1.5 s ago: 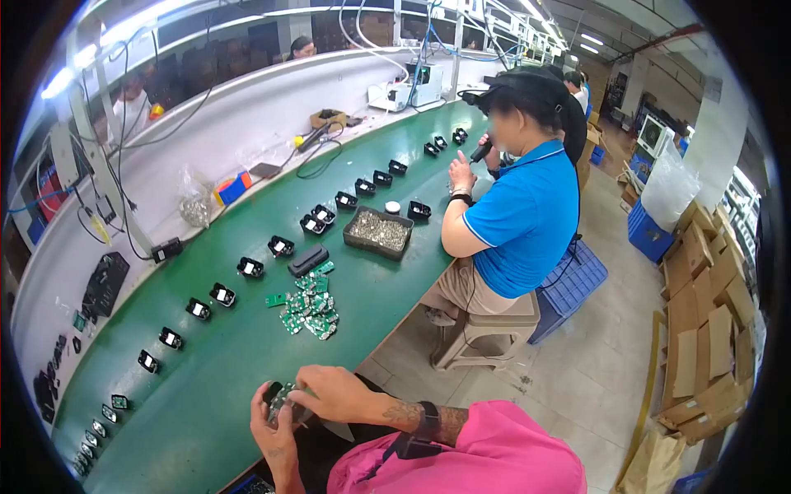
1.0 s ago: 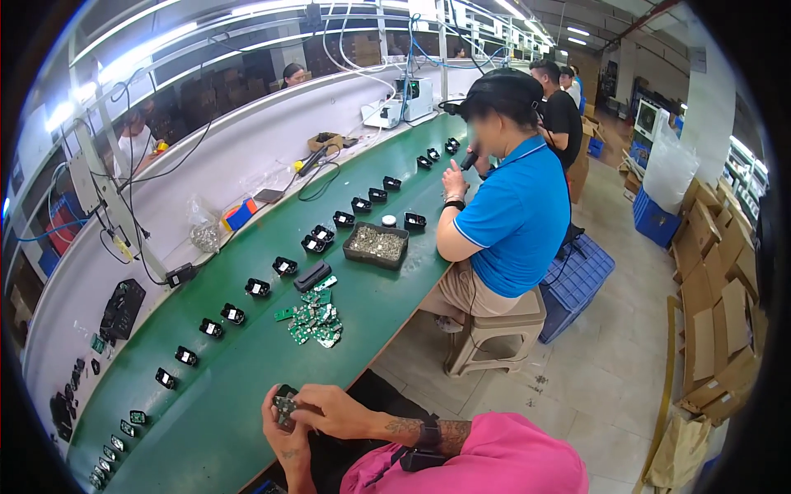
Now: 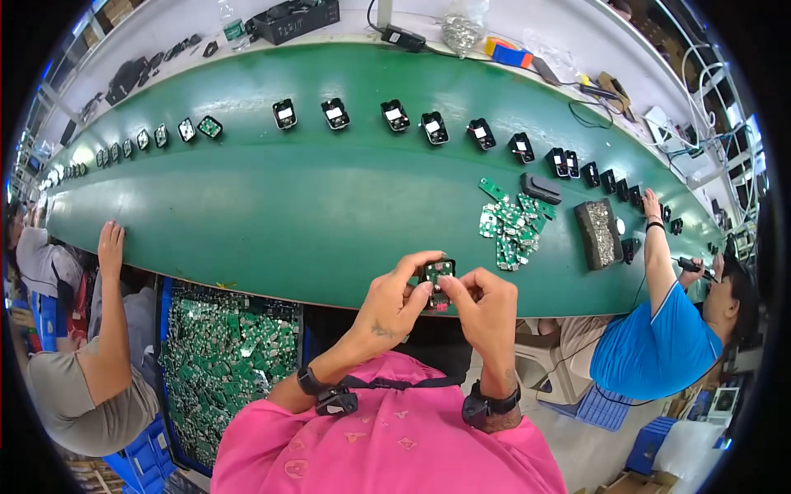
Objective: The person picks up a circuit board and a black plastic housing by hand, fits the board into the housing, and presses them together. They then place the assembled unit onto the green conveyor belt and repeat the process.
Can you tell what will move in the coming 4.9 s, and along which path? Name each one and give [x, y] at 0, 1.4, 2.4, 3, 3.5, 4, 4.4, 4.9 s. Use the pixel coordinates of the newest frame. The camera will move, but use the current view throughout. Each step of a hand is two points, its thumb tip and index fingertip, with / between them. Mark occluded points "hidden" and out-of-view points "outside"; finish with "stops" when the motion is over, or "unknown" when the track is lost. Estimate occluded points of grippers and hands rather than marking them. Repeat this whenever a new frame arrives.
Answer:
black plastic housing: [438, 283] [360, 218] [242, 125] [244, 116] stops
green circuit board: [438, 287] [359, 218] [242, 124] [245, 115] stops
black plastic housing: [284, 114] [284, 114] [284, 114] [326, 165] [407, 251] [402, 250] [415, 251] [426, 246]
green circuit board: hidden hidden hidden hidden hidden hidden [474, 220] [442, 248]
left hand: [427, 282]/[436, 251] [369, 230]/[373, 209] [239, 124]/[235, 112] [325, 190]/[319, 149] [406, 281]/[401, 236] [412, 276]/[393, 231] [428, 279]/[405, 226] [435, 276]/[417, 221]
right hand: [445, 278]/[458, 292] [386, 221]/[386, 204] [378, 258]/[378, 240] [386, 246]/[387, 236] [410, 260]/[411, 261] [487, 190]/[505, 179] [491, 213]/[487, 212] [465, 242]/[461, 249]

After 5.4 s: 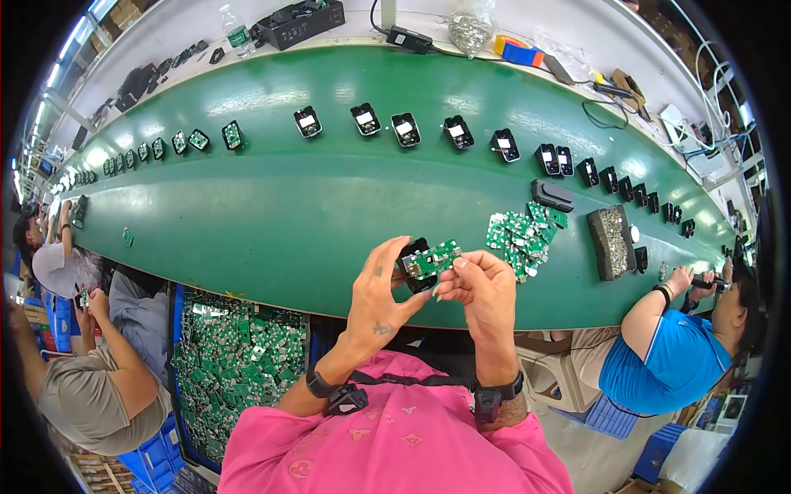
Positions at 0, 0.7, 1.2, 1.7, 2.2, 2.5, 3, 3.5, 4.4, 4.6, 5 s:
black plastic housing: [418, 264] [430, 262] [430, 254] [440, 258] [447, 256] [453, 260] [464, 261] [469, 260] [480, 266] [468, 262] [466, 269]
green circuit board: [433, 259] [422, 277] [432, 272] [441, 278] [448, 278] [455, 281] [462, 286] [473, 282] [480, 285] [471, 278] [465, 284]
left hand: [426, 292]/[407, 238] [421, 283]/[423, 243] [424, 282]/[428, 238] [428, 288]/[448, 247] [435, 286]/[452, 246] [444, 290]/[459, 242] [445, 288]/[472, 248] [457, 294]/[472, 242] [461, 293]/[487, 253] [461, 286]/[458, 241] [463, 299]/[457, 249]
right hand: [461, 259]/[455, 262] [434, 280]/[427, 273] [444, 285]/[446, 284] [450, 291]/[453, 291] [456, 291]/[458, 290] [462, 295]/[466, 291] [465, 295]/[467, 292] [477, 297]/[479, 295] [478, 297]/[482, 295] [488, 280]/[498, 279] [475, 290]/[478, 282]

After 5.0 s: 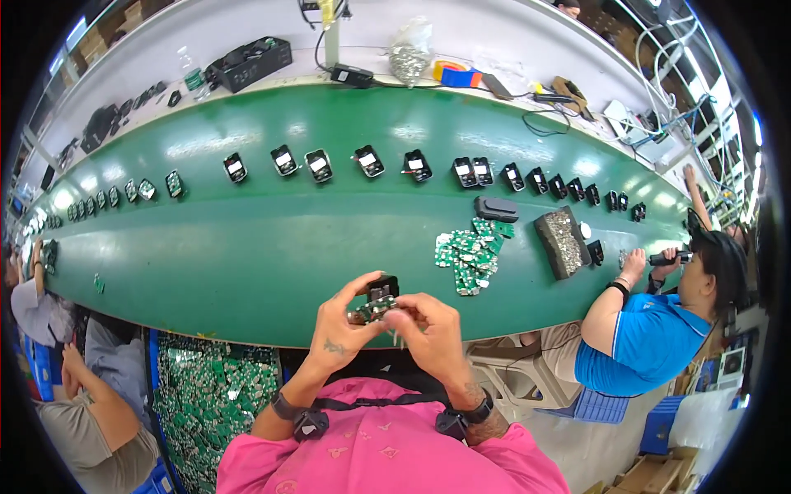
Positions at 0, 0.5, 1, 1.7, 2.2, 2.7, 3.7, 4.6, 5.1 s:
black plastic housing: [382, 293] [401, 300] [400, 299] [399, 296] [398, 294] [327, 265] [220, 174] stops
green circuit board: [376, 308] [398, 323] [399, 307] [399, 297] [397, 294] [325, 263] [220, 172] stops
black plastic housing: [235, 167] [235, 167] [235, 167] [235, 167] [235, 167] [235, 167] [258, 172] [400, 267] [433, 279]
green circuit board: hidden hidden hidden hidden hidden hidden hidden [451, 301] [442, 315]
left hand: [386, 322]/[376, 275] [392, 313]/[396, 278] [397, 317]/[402, 276] [396, 296]/[396, 271] [396, 296]/[396, 270] [328, 266]/[328, 243] [262, 192]/[246, 161] [401, 297]/[383, 252] [438, 311]/[419, 265]
right hand: [392, 312]/[396, 304] [401, 311]/[405, 313] [414, 295]/[426, 305] [412, 291]/[409, 279] [411, 290]/[408, 264] [348, 270]/[347, 247] [475, 266]/[475, 245] [453, 294]/[458, 286] [444, 291]/[438, 289]

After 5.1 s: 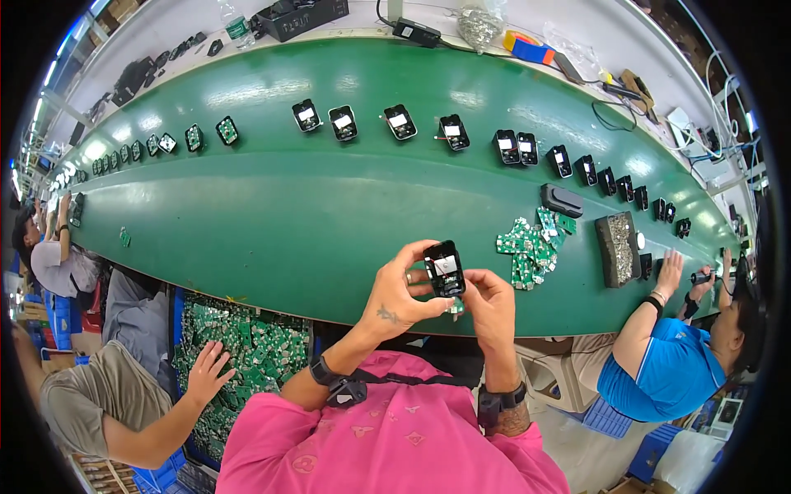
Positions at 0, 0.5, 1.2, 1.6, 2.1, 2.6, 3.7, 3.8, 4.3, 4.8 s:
black plastic housing: [445, 269] [437, 262] [455, 266] [458, 267] [466, 267] [473, 268] [488, 274] [489, 274] [498, 268] [515, 265]
green circuit board: [457, 306] [522, 257] [459, 286] [455, 318] [466, 276] [472, 284] [471, 275] [470, 277] [482, 276] [490, 281]
left hand: [450, 303]/[438, 247] [443, 290]/[426, 235] [451, 300]/[449, 241] [454, 296]/[444, 239] [459, 300]/[453, 244] [464, 301]/[460, 241] [473, 288]/[471, 246] [472, 284]/[473, 246] [477, 285]/[480, 244] [483, 288]/[495, 239]
right hand: [464, 279]/[457, 276] [518, 273]/[505, 280] [481, 278]/[482, 291] [473, 295]/[478, 313] [489, 270]/[488, 285] [493, 276]/[494, 292] [495, 274]/[504, 281] [495, 274]/[500, 272] [490, 286]/[489, 283] [502, 292]/[506, 289]

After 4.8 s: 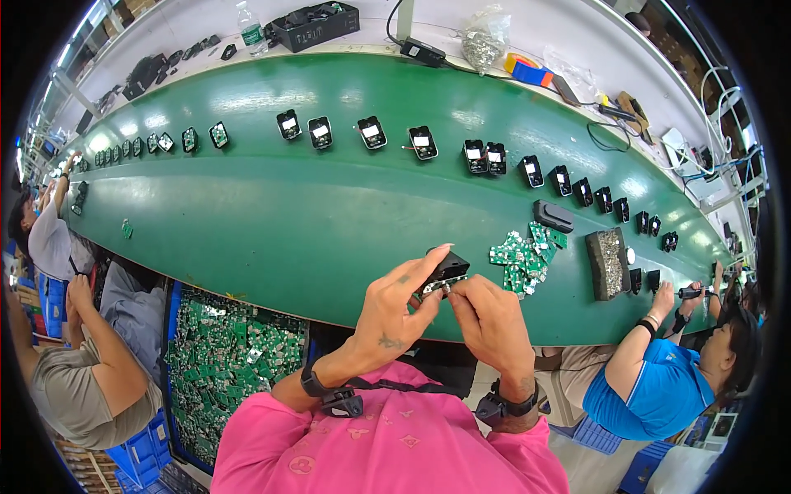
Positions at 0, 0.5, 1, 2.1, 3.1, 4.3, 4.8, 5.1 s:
black plastic housing: [447, 267] [450, 268] [437, 271] [427, 279] [441, 286] [345, 230] [254, 136] hidden
green circuit board: [441, 285] [446, 287] [436, 291] [426, 298] [440, 286] [346, 228] [254, 135] hidden
left hand: [435, 293]/[446, 245] [435, 294]/[454, 252] [438, 313]/[428, 251] [419, 291]/[422, 252] [430, 287]/[435, 261] [330, 227]/[336, 209] [243, 141]/[243, 139] [317, 138]/[304, 102]
right hand: [454, 297]/[458, 295] [453, 297]/[455, 293] [453, 293]/[456, 295] [436, 296]/[434, 303] [451, 283]/[451, 271] [372, 251]/[376, 229] [362, 272]/[364, 261] [365, 268]/[367, 258]

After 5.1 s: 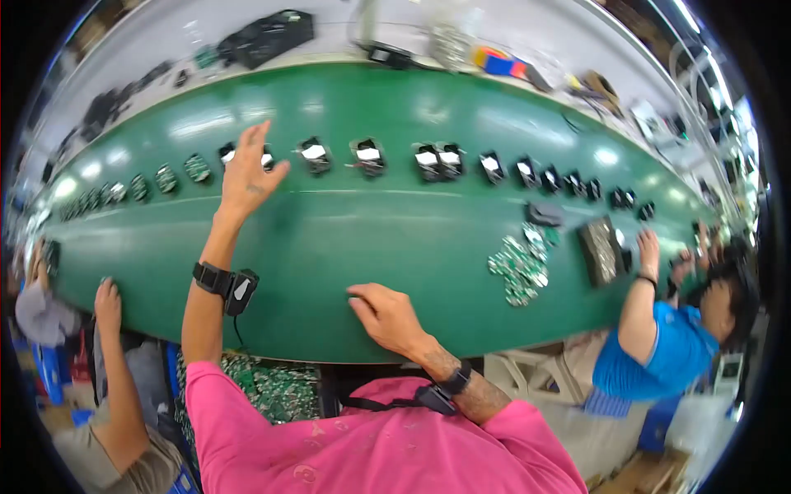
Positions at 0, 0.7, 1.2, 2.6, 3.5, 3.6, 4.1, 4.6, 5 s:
black plastic housing: [314, 156] [427, 297] [413, 309] [449, 313] [455, 305] [457, 303] [465, 297] [474, 293] [476, 295]
green circuit board: hidden hidden [501, 259] [473, 310] [462, 312] [457, 315] [473, 309] [480, 310] [481, 311]
left hand: [277, 163]/[257, 124] [412, 322]/[420, 263] [427, 332]/[408, 282] [454, 335]/[445, 281] [454, 323]/[450, 282] [454, 323]/[454, 283] [464, 321]/[458, 276] [466, 323]/[471, 276] [469, 324]/[476, 274]
right hand: [354, 303]/[354, 291] [418, 318]/[425, 307] [499, 275]/[498, 253] [495, 304]/[488, 322] [485, 311]/[486, 307] [475, 317]/[470, 310] [482, 321]/[472, 319] [489, 320]/[493, 320] [491, 323]/[494, 322]

